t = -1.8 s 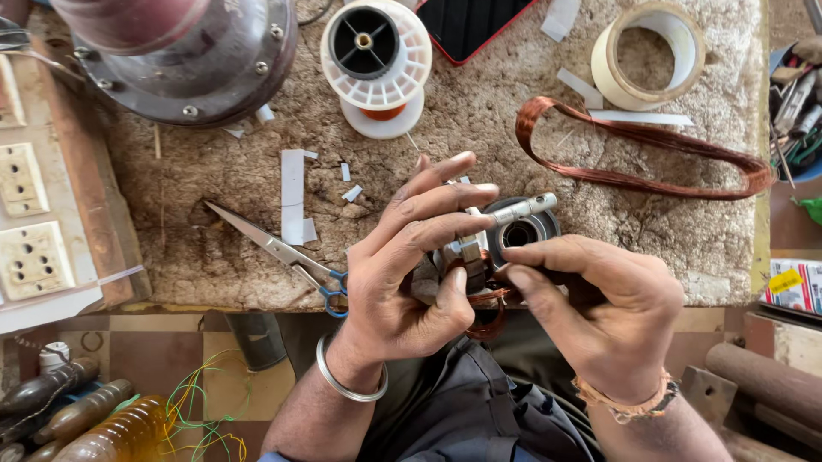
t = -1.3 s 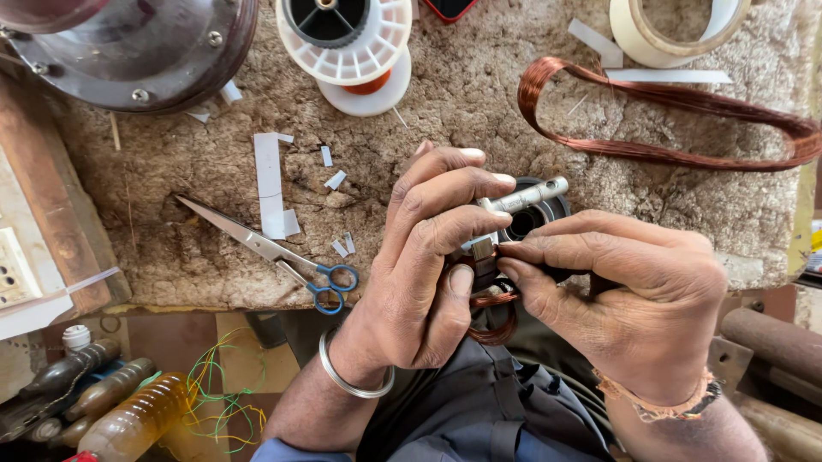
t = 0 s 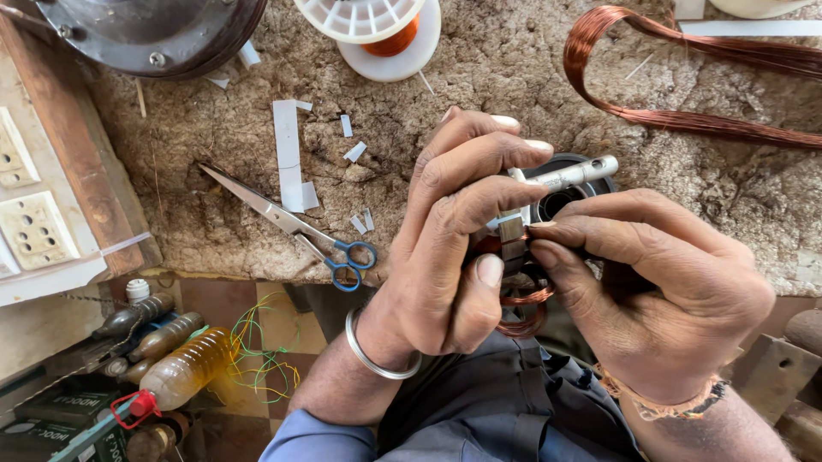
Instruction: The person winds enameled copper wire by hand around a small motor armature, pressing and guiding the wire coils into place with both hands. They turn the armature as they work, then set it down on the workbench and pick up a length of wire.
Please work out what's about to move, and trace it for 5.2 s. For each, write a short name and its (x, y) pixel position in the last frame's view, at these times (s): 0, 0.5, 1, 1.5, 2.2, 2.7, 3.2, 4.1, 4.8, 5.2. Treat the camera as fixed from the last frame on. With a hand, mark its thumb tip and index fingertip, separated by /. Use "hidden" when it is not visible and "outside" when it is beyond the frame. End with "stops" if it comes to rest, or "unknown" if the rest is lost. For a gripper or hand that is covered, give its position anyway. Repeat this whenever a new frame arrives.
motor armature with metal shaft: (509, 225) (508, 222) (510, 223) (509, 226) (513, 220) (510, 215) (509, 212) (509, 211) (507, 209) (497, 210)
left hand: (491, 253)/(526, 184) (494, 249)/(530, 189) (494, 247)/(524, 200) (492, 242)/(510, 220) (490, 239)/(500, 224) (487, 237)/(491, 218) (489, 233)/(490, 221) (491, 236)/(492, 221) (478, 246)/(488, 210) (473, 257)/(479, 222)
right hand: (542, 237)/(556, 217) (544, 244)/(561, 219) (542, 249)/(548, 229) (541, 248)/(538, 230) (536, 241)/(567, 217) (532, 234)/(561, 217) (539, 231)/(559, 222) (536, 233)/(553, 222) (539, 233)/(546, 225) (542, 238)/(553, 220)

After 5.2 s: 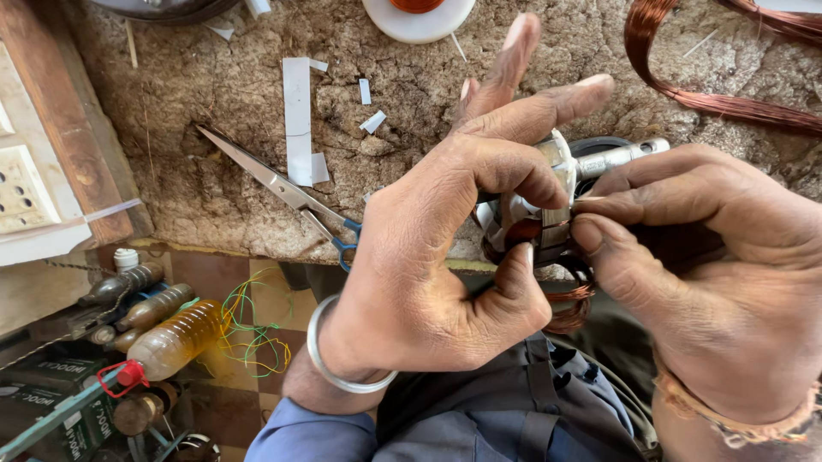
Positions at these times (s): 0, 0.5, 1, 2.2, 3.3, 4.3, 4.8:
small copper wire coil: (566, 303) (562, 301) (556, 302) (550, 308) (545, 306) (537, 292) (550, 289)
left hand: (512, 247)/(528, 207) (538, 229)/(527, 210) (542, 217)/(516, 208) (524, 223)/(512, 210) (517, 222)/(511, 212) (521, 225)/(510, 216) (533, 252)/(509, 208)
right hand: (581, 229)/(597, 209) (572, 234)/(594, 205) (571, 235)/(593, 202) (575, 238)/(592, 216) (581, 315)/(615, 262) (569, 235)/(598, 218) (569, 226)/(615, 207)

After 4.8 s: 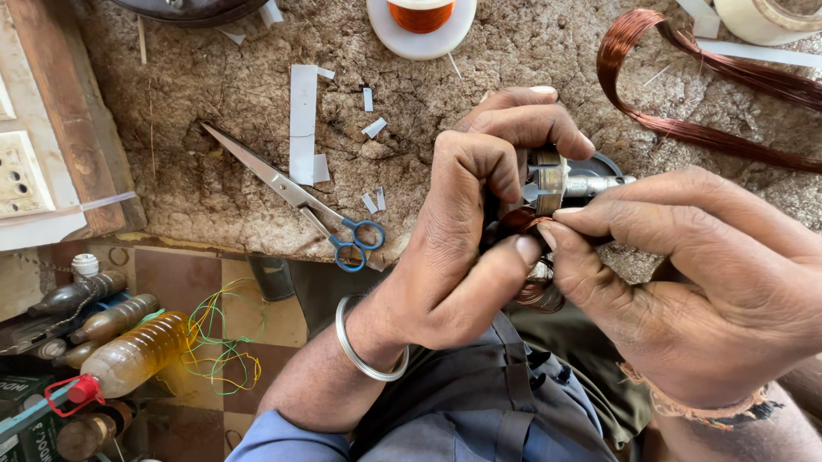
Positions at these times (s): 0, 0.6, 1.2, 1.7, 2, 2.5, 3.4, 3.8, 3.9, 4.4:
small copper wire coil: (536, 276) (541, 278) (543, 282) (551, 289) (568, 289) (564, 290) (558, 276) (557, 277) (552, 276) (562, 282)
left hand: (521, 244)/(503, 203) (515, 228)/(514, 211) (533, 228)/(530, 214) (525, 229)/(526, 214) (546, 215)/(547, 204) (544, 211)/(543, 205) (540, 208)/(531, 200) (549, 214)/(536, 206) (551, 219)/(535, 213) (540, 225)/(534, 214)
right hand: (551, 223)/(589, 205) (558, 230)/(591, 212) (565, 247)/(591, 220) (572, 250)/(599, 215) (576, 236)/(587, 199) (564, 235)/(582, 198) (571, 227)/(598, 198) (565, 222)/(597, 195) (565, 220)/(597, 196) (582, 231)/(596, 202)

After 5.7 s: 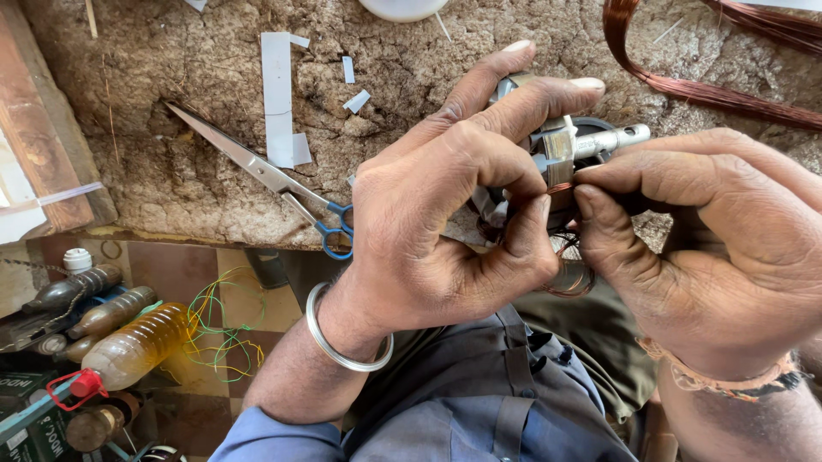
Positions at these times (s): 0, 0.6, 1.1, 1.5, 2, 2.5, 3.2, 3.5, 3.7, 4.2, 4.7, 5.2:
motor armature with metal shaft: (554, 160) (555, 162) (553, 167) (552, 169) (551, 170) (553, 167) (552, 173) (551, 175) stops
small copper wire coil: (568, 263) (556, 265) (548, 268) (544, 272) stops
left hand: (541, 195)/(525, 181) (521, 191)/(526, 170) (519, 192)/(520, 178) (520, 202)/(522, 183) (519, 203)/(519, 185) (528, 202)/(522, 181) (525, 202)/(521, 188) (524, 199)/(519, 185) (527, 198)/(515, 188) (521, 201)/(518, 186) stops
right hand: (579, 193)/(612, 173) (563, 209)/(574, 180) (569, 198)/(588, 176) (555, 197)/(574, 177) (576, 226)/(596, 193) (557, 215)/(578, 185) (565, 206)/(588, 199) (577, 205)/(599, 201) (600, 201)/(624, 179) (578, 203)/(605, 196) (579, 201)/(608, 190) (581, 201)/(600, 197)

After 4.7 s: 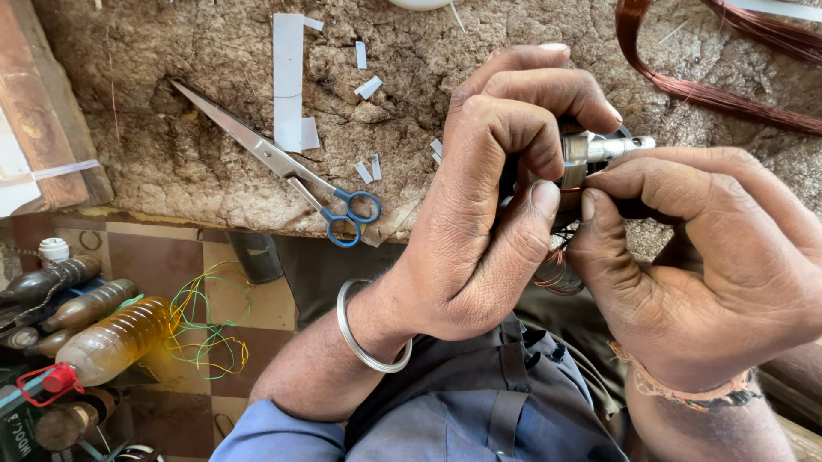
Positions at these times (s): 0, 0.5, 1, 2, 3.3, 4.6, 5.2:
left hand: (538, 189)/(541, 173) (538, 190)/(535, 176) (533, 195)/(534, 178) (535, 180)/(537, 164) (531, 175)/(535, 159) stops
right hand: (590, 191)/(618, 180) (590, 192)/(608, 188) (585, 186)/(617, 184) (585, 201)/(602, 173) (580, 218)/(602, 183) (575, 205)/(601, 199) (581, 205)/(604, 182)

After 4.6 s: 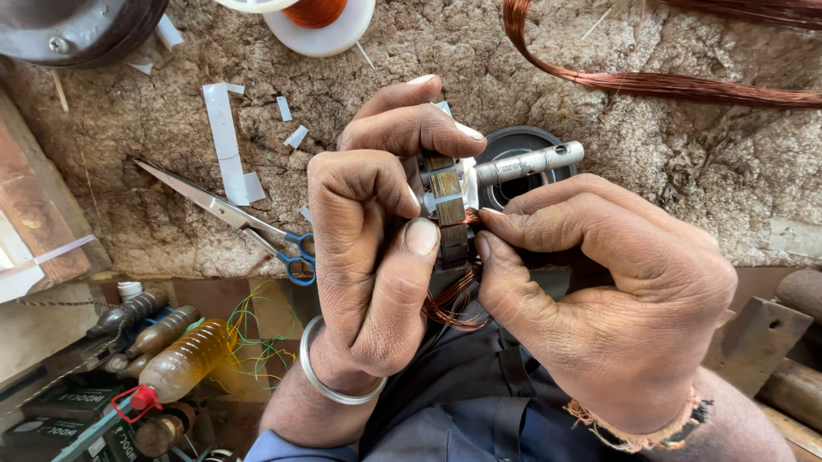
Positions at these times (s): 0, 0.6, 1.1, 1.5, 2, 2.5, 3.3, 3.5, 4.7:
small copper wire coil: (456, 298) (458, 295) (460, 294) (468, 297) (476, 300) (465, 289) (470, 249) (463, 218) (432, 230)
right hand: (482, 238)/(506, 230) (486, 238)/(504, 213) (484, 225)/(501, 193) (490, 232)/(492, 214) (498, 235)/(498, 219) (493, 288)/(486, 238) (483, 259)/(489, 226) (474, 229)/(494, 199) (473, 217)/(503, 187)

